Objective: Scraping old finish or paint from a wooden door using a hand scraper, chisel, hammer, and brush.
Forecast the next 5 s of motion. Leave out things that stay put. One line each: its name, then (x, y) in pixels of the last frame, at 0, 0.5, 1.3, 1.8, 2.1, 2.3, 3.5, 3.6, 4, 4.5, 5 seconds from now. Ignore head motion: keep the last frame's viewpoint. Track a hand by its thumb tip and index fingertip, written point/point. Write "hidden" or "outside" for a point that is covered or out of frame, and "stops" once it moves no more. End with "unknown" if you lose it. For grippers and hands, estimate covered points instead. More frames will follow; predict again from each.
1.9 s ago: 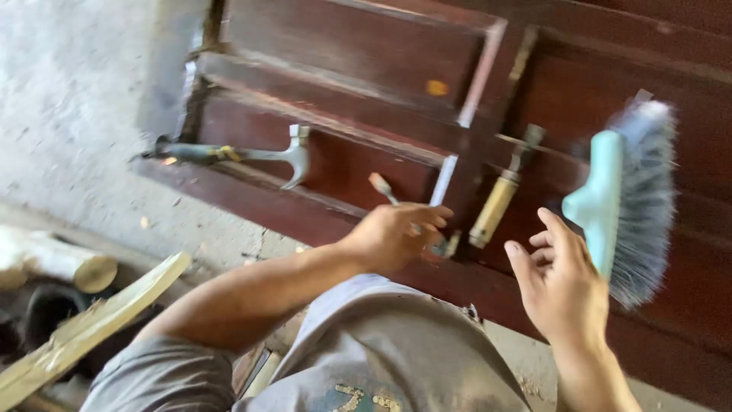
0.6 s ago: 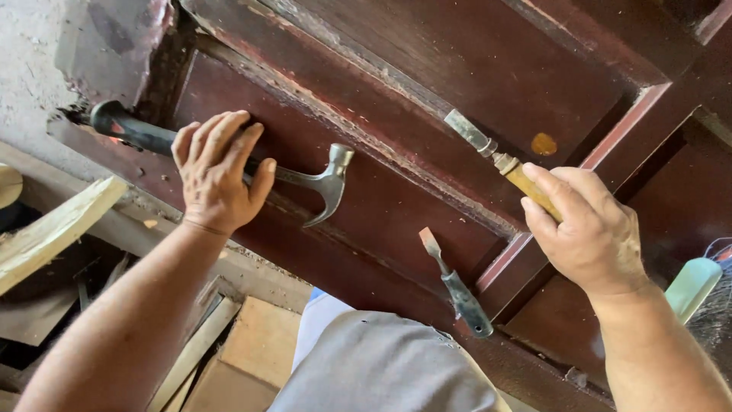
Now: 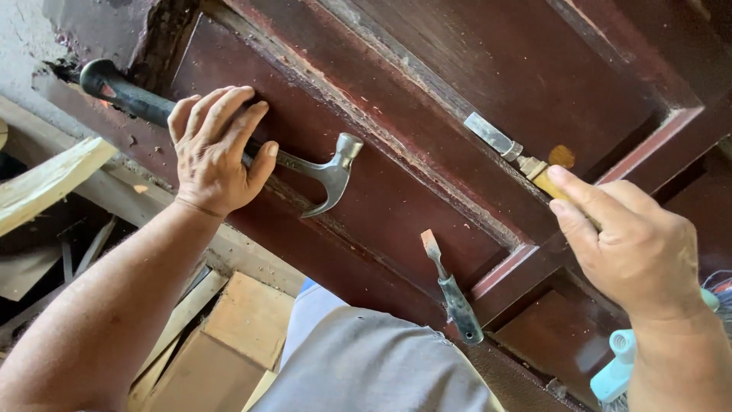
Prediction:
wooden-handled chisel: (533, 169) (519, 167) (486, 148) (463, 142) (434, 123) (408, 116) (426, 182) (501, 267) (428, 326) (387, 370) (134, 393)
left hand: (273, 138)/(264, 105) (271, 139)/(263, 106) (268, 138)/(257, 107) (266, 139)/(252, 106) (265, 141)/(247, 108) (261, 144)/(243, 114) (253, 158)/(241, 126) (249, 161)/(239, 125) (262, 165)/(248, 119) outside/(362, 348) (207, 368)/(237, 331)
right hand: (558, 201)/(562, 173) (544, 195)/(543, 170) (518, 172)/(511, 152) (505, 167)/(499, 147) (480, 149)/(471, 120) (463, 148)/(449, 118) (462, 209)/(485, 166) (521, 291)/(546, 246) (451, 357)/(484, 323) (421, 380)/(435, 322) (226, 390)/(227, 328)

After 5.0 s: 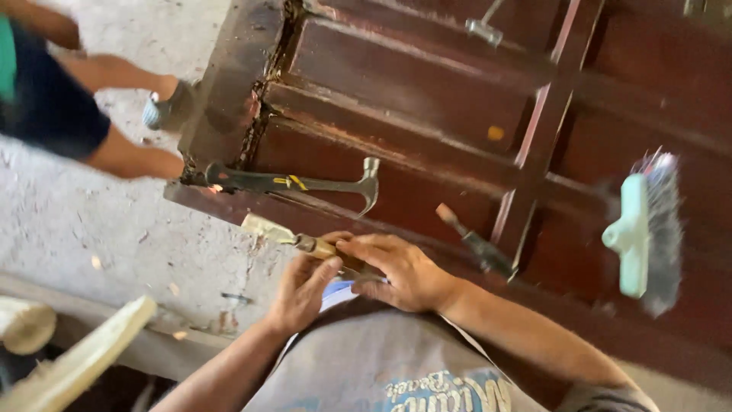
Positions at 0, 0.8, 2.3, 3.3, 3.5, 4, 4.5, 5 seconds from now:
wooden-handled chisel: (315, 246) (300, 230) (318, 79) (337, 79) (356, 87) (344, 86) (318, 80) (335, 83)
left hand: (339, 261)/(348, 244) (287, 250)/(294, 229) (302, 80)/(316, 73) (324, 78)/(335, 74) (329, 81)/(354, 86) (328, 92)/(340, 82) (302, 83)/(314, 80) (319, 85)/(337, 82)
right hand: (350, 288)/(341, 244) (348, 207)/(348, 215) (524, 160)/(539, 164) (518, 155)/(538, 137) stops

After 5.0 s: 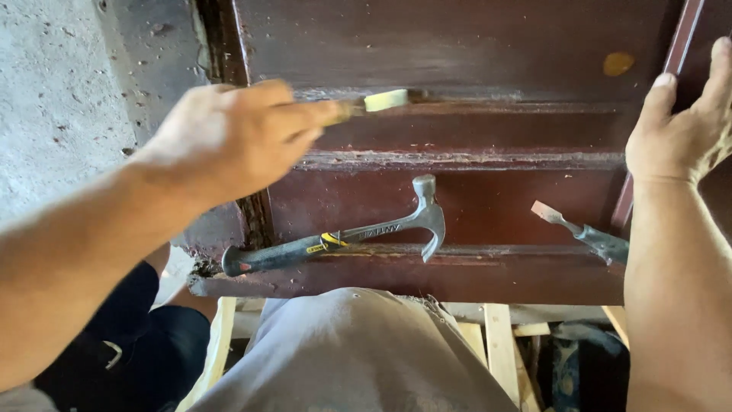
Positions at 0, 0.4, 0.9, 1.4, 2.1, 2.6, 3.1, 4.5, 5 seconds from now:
wooden-handled chisel: (339, 110) (370, 108) (418, 110) (451, 106) (483, 110) (477, 156) (423, 280) outside outside
left hand: (315, 128)/(341, 106) (342, 126)/(368, 107) (398, 125)/(415, 110) (423, 129)/(456, 101) (457, 129)/(484, 107) (450, 179)/(459, 147) (401, 306)/(410, 274) (499, 305)/(506, 265) (457, 301)/(468, 272)
right hand: (671, 80)/(727, 40) (676, 79)/outside (675, 79)/(731, 43) (681, 75)/outside (683, 77)/outside (682, 71)/outside (687, 69)/outside outside (674, 219)/(704, 205)

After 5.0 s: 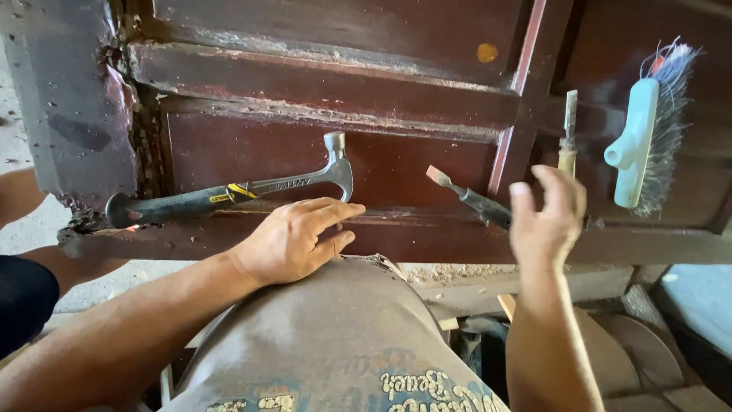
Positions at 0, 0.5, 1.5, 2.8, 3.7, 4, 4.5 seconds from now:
black-handled chisel: (471, 198) (456, 200) (328, 220) (321, 217) (297, 218) (293, 225) (232, 134)
left hand: (350, 236)/(361, 212) (325, 236)/(336, 207) (156, 100)/(181, 104) (270, 218)/(275, 193) (290, 245)/(295, 219) (279, 244)/(287, 222) (199, 154)/(222, 125)
right hand: (520, 184)/(536, 170) (443, 202)/(455, 188) (307, 232)/(320, 210) (301, 226)/(309, 210) (343, 186)/(327, 191) (346, 191)/(335, 207) (496, 85)/(520, 70)

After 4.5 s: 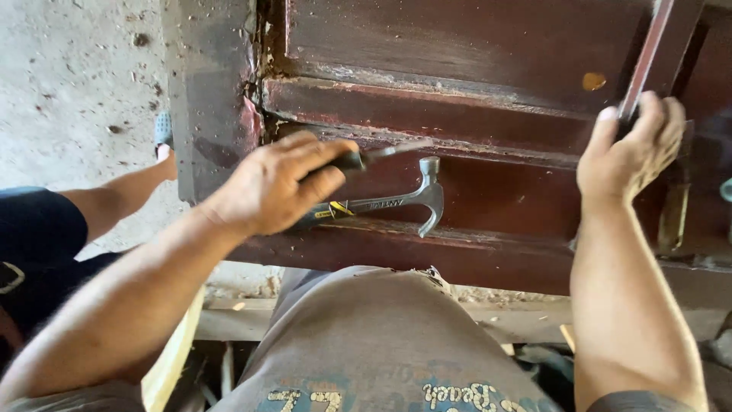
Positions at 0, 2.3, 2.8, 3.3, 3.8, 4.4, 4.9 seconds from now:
black-handled chisel: (360, 159) (379, 70) (415, 78) (418, 80) (388, 78) (405, 82) (405, 85)
left hand: (338, 178)/(352, 151) (363, 78)/(377, 69) (400, 86)/(418, 75) (397, 90)/(413, 77) (372, 98)/(388, 76) (392, 95)/(401, 75) (397, 94)/(409, 74)

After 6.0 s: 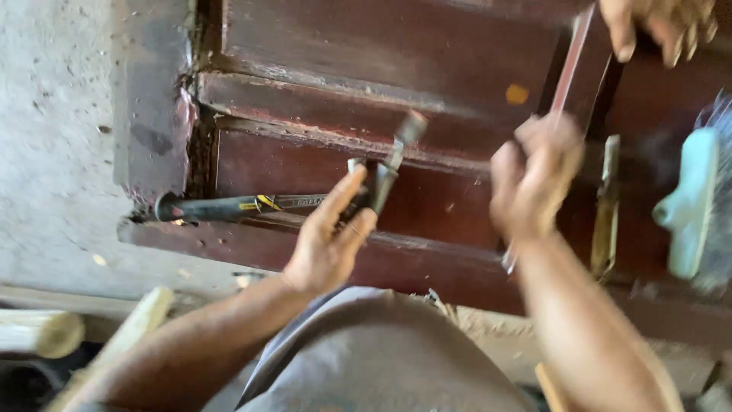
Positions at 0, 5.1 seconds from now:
black-handled chisel: (384, 174) (407, 102)
left hand: (367, 215)/(358, 172) (271, 104)/(215, 85)
right hand: (506, 149)/(518, 133) (423, 107)/(409, 92)

